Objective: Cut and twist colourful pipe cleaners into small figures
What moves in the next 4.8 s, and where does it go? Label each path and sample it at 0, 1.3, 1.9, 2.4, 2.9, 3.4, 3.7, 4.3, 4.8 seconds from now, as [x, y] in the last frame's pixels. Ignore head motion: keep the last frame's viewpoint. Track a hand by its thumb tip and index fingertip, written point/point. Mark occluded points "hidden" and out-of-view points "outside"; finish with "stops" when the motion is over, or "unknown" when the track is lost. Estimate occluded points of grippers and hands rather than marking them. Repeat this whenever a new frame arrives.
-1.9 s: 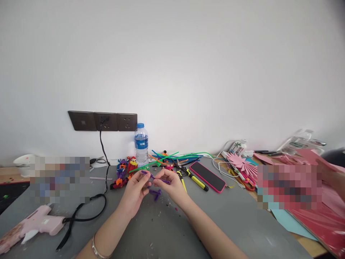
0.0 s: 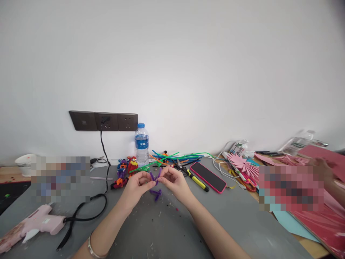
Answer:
left hand: [158, 181]/[153, 181] [157, 186]/[157, 189] [159, 185]/[158, 192] [160, 186]/[159, 190] [157, 184]/[156, 191] [156, 178]/[154, 180] [156, 177]/[153, 182] [158, 182]/[154, 188] [162, 194]/[159, 200]
right hand: [157, 179]/[161, 179] [159, 178]/[163, 179] [160, 175]/[162, 176] [160, 176]/[163, 176] [158, 179]/[160, 178] [163, 177]/[161, 181] [160, 182]/[157, 188] [157, 187]/[161, 187] [158, 198]/[158, 191]

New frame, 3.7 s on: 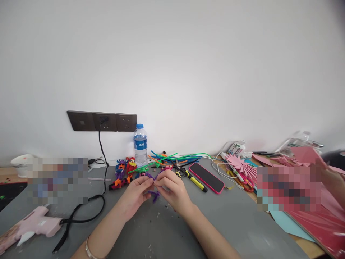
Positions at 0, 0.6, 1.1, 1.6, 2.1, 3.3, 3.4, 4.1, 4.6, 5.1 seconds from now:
purple pipe cleaner piece: [153, 179] [153, 181] [156, 188] [156, 183] [156, 184] [155, 181] [154, 181] [155, 188] [155, 187] [155, 183]
left hand: [154, 178]/[151, 183] [156, 182]/[153, 188] [160, 195]/[158, 201] [158, 188]/[156, 194] [155, 182]/[157, 191] [156, 183]/[154, 185] [156, 184]/[153, 185] [157, 194]/[152, 194] [156, 193]/[154, 191] [155, 187]/[151, 187]
right hand: [158, 183]/[155, 189] [155, 188]/[159, 188] [156, 199]/[157, 192] [154, 183]/[157, 187] [159, 179]/[160, 182] [154, 181]/[157, 181] [153, 182]/[157, 183] [153, 188]/[155, 190] [153, 189]/[157, 187] [154, 185]/[156, 183]

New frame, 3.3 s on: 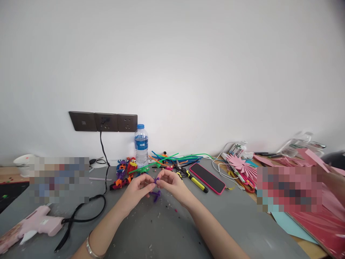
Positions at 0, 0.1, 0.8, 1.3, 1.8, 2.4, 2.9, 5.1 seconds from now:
left hand: [156, 183]/[155, 185] [156, 184]/[154, 185] [158, 194]/[152, 195] [157, 193]/[155, 192] [156, 187]/[151, 187] [156, 181]/[153, 180] [154, 180]/[152, 180] unknown
right hand: [155, 182]/[158, 181] [154, 183]/[158, 183] [153, 188]/[156, 191] [154, 189]/[158, 187] [155, 185]/[157, 183] [157, 179]/[160, 178] [158, 177]/[159, 177] [162, 172]/[163, 171]

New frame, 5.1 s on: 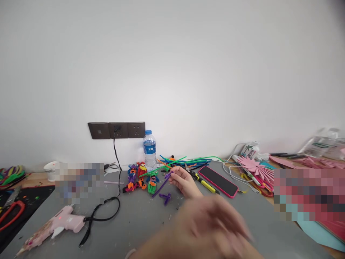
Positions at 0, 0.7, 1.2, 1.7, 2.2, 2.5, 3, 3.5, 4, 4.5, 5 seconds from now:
right hand: [172, 173]/[173, 173] [163, 186]/[163, 185] [165, 180]/[169, 183] [168, 177]/[170, 176] [167, 179]/[172, 180] [166, 180]/[171, 181] [166, 180]/[172, 181] [165, 181]/[172, 182] [166, 180]/[172, 181] [166, 183]/[172, 182] [165, 181]/[168, 182]

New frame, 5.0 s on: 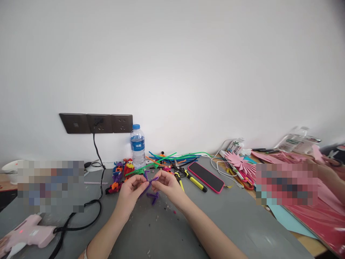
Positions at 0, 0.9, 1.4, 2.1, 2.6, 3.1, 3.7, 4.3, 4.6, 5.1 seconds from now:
left hand: [148, 182]/[145, 184] [150, 183]/[146, 183] [147, 180]/[143, 182] [149, 183]/[147, 182] [152, 188]/[152, 188] [150, 188]/[150, 187] [149, 188]/[150, 189] [153, 189]/[154, 192] [152, 189]/[154, 186] [153, 187]/[154, 190]

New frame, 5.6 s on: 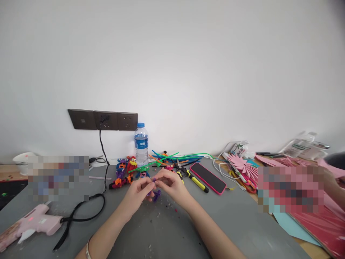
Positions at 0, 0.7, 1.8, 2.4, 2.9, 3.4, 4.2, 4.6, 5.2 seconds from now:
left hand: [157, 182]/[154, 190] [156, 182]/[154, 192] [153, 181]/[153, 194] [152, 179]/[155, 184] [154, 181]/[153, 180] [152, 183]/[154, 181] [152, 182]/[153, 185] stops
right hand: [156, 181]/[153, 181] [157, 183]/[151, 182] [157, 178]/[157, 181] [155, 179]/[155, 173] [157, 176]/[156, 170] [155, 179]/[154, 174] [156, 180]/[157, 179] stops

